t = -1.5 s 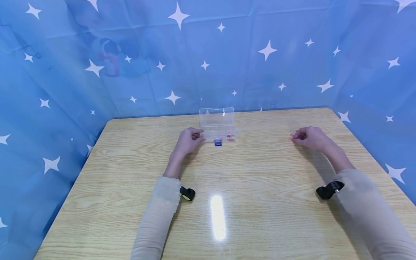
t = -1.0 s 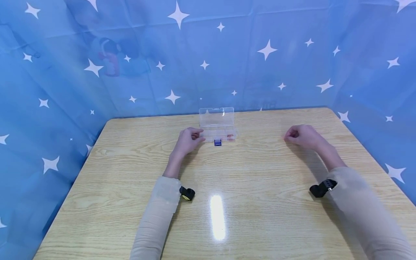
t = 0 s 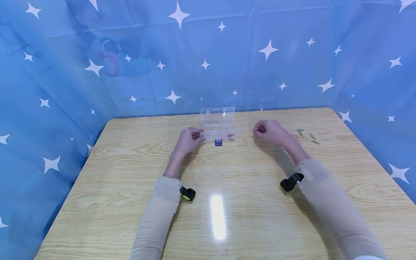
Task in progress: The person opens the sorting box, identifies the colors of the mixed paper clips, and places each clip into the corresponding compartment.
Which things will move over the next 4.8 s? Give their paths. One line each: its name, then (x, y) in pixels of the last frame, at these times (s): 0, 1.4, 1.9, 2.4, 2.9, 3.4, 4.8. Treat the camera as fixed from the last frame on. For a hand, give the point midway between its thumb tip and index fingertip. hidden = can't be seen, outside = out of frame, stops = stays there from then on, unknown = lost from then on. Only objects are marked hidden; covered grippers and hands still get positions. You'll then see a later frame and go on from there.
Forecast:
pink paper clip: (253, 131) (223, 135) stops
right hand: (260, 133) (229, 132) (233, 131) (244, 131) (261, 134) (275, 135) (302, 135)

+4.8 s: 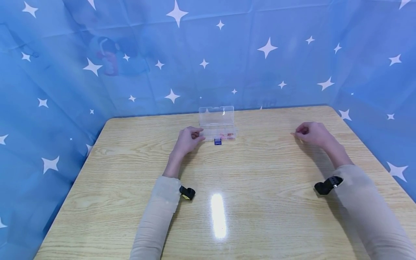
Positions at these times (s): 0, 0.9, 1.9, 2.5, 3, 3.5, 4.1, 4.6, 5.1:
pink paper clip: (294, 134) (288, 134) (256, 133) (237, 131) (227, 131) (223, 134) stops
right hand: (301, 134) (297, 135) (264, 134) (246, 130) (234, 130) (230, 131) (235, 130) (251, 129) (272, 128)

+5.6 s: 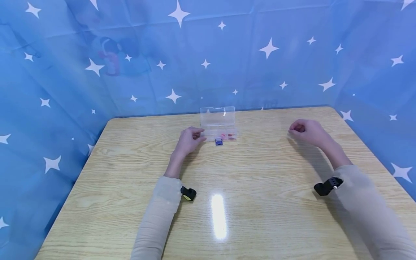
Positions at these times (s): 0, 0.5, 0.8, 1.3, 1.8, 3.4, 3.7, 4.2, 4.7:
green paper clip: (317, 141) (317, 141) (317, 141) (316, 141) (301, 137) (234, 127) (231, 127) stops
right hand: (294, 131) (313, 135) (323, 138) (324, 142) (309, 138) (243, 126) (239, 126) (241, 127) (258, 126)

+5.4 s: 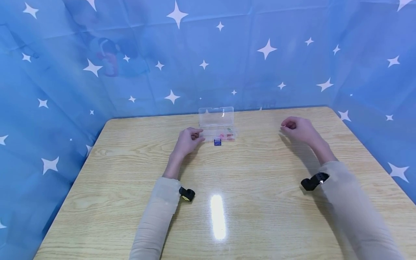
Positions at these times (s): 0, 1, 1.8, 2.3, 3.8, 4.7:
green paper clip: hidden (311, 135) (301, 134) (283, 131) (231, 127) (230, 131)
right hand: (286, 128) (319, 135) (310, 135) (291, 132) (238, 127) (254, 126)

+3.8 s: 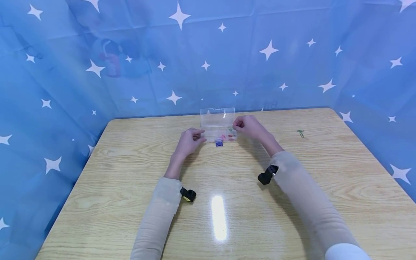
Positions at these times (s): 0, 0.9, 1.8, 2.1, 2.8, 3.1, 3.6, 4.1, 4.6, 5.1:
green paper clip: (302, 134) (302, 134) hidden hidden (301, 134) (300, 134) (289, 131) (265, 129) (240, 126) (232, 128)
right hand: (239, 128) (256, 127) (293, 129) (303, 130) (309, 136) (309, 135) (297, 132) (274, 131) (249, 127) (240, 127)

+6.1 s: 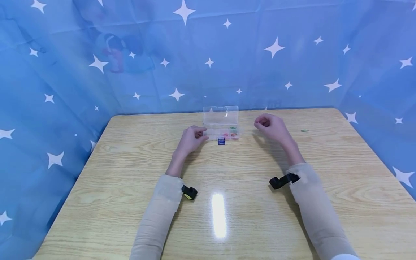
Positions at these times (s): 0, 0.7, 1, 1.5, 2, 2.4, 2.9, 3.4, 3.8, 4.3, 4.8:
green paper clip: (304, 131) (304, 131) (304, 131) (304, 131) (304, 131) (303, 131) (300, 127) (286, 116) (273, 112) (257, 113) (240, 121)
right hand: (260, 123) (282, 119) (293, 119) (309, 126) (312, 130) (311, 132) (307, 127) (294, 116) (281, 113) (264, 115) (248, 121)

